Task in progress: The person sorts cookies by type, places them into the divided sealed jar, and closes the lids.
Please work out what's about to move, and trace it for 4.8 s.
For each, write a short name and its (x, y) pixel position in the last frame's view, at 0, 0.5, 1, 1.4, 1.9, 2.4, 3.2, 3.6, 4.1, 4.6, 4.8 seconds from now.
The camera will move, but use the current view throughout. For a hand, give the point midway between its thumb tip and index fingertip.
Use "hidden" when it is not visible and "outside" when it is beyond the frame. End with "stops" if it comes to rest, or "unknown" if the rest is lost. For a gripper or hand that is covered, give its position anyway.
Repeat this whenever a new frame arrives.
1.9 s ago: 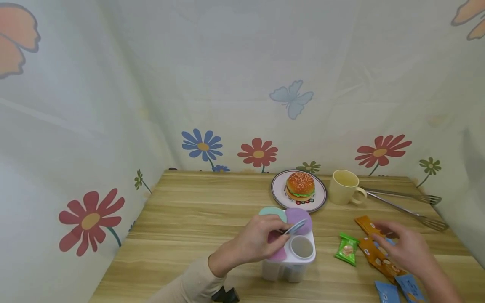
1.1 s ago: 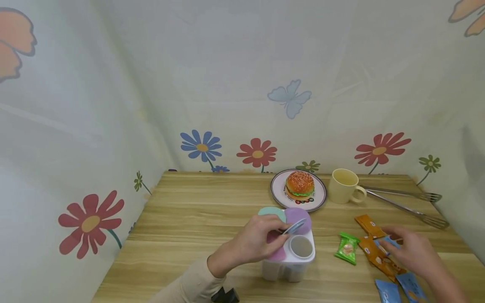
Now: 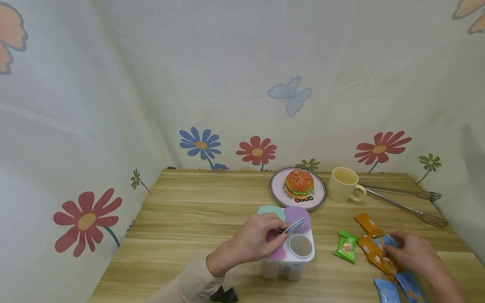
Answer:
small blue cookie packet: (386, 242) (385, 243) (387, 244) (388, 245) (389, 245) (388, 246) (388, 243) (388, 239) (381, 234) (370, 230) (365, 230)
right hand: (377, 238) (376, 239) (380, 244) (381, 246) (382, 244) (385, 241) (387, 236) (386, 230) (378, 225) (366, 222) (362, 222)

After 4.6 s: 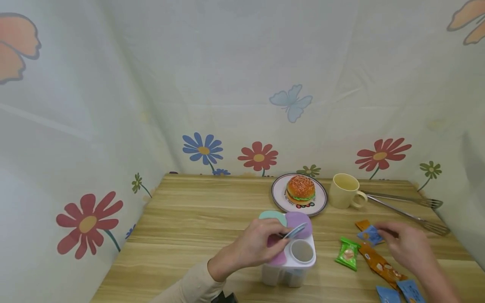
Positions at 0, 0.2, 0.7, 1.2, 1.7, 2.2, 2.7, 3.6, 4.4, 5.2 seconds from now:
small blue cookie packet: (371, 236) (367, 235) (362, 234) (358, 231) (350, 230) (334, 231) (324, 234) (310, 238) (306, 243) hidden
right hand: (367, 227) (364, 227) (360, 224) (356, 221) (349, 220) (333, 222) (325, 224) (311, 228) (304, 234) (303, 239)

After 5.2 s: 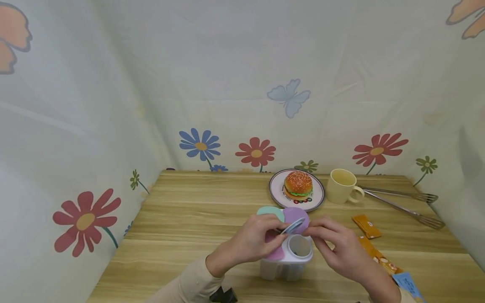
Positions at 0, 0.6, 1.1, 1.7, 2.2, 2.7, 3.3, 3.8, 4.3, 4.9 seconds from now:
right hand: (301, 235) (304, 232) (310, 233) (321, 233) (330, 234) (338, 235) (346, 238) (350, 241) (357, 248) (363, 262)

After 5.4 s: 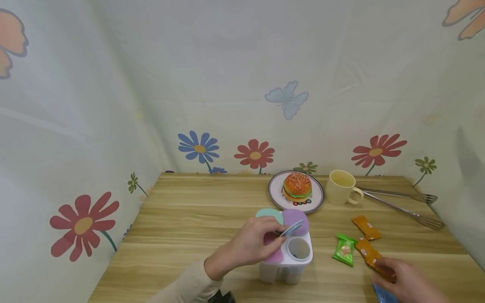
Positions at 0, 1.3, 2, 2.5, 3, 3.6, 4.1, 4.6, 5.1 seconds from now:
small blue cookie packet: (385, 295) (384, 290) (381, 292) (381, 294) (380, 294) (377, 292) (374, 288) (369, 282) (364, 273)
right hand: (363, 271) (366, 284) (365, 289) (366, 290) (366, 290) (363, 285) (361, 277) (357, 273) (356, 267)

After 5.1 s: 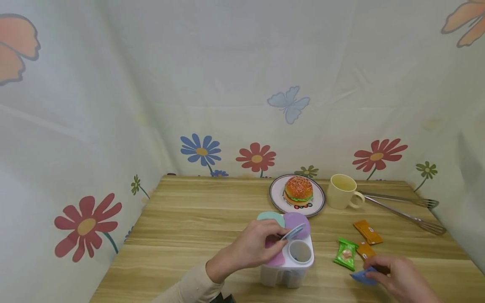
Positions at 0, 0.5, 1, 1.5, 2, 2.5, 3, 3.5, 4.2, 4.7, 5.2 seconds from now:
small blue cookie packet: (365, 276) (361, 270) (357, 264) (352, 256) (346, 249) (342, 244) (336, 242) (331, 240) (321, 241) (316, 241) (311, 242)
right hand: (358, 271) (355, 264) (351, 257) (349, 247) (346, 241) (343, 238) (335, 234) (331, 233) (321, 232) (316, 231) (309, 232)

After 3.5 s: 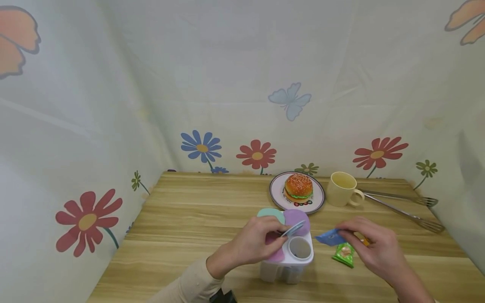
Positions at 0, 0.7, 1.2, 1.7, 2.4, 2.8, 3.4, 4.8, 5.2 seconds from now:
small blue cookie packet: (331, 237) (321, 238) (316, 238) (311, 239) (305, 244) (300, 250) stops
right hand: (331, 230) (322, 229) (316, 228) (310, 229) (303, 234) (298, 239) (295, 253) (302, 247) (311, 243)

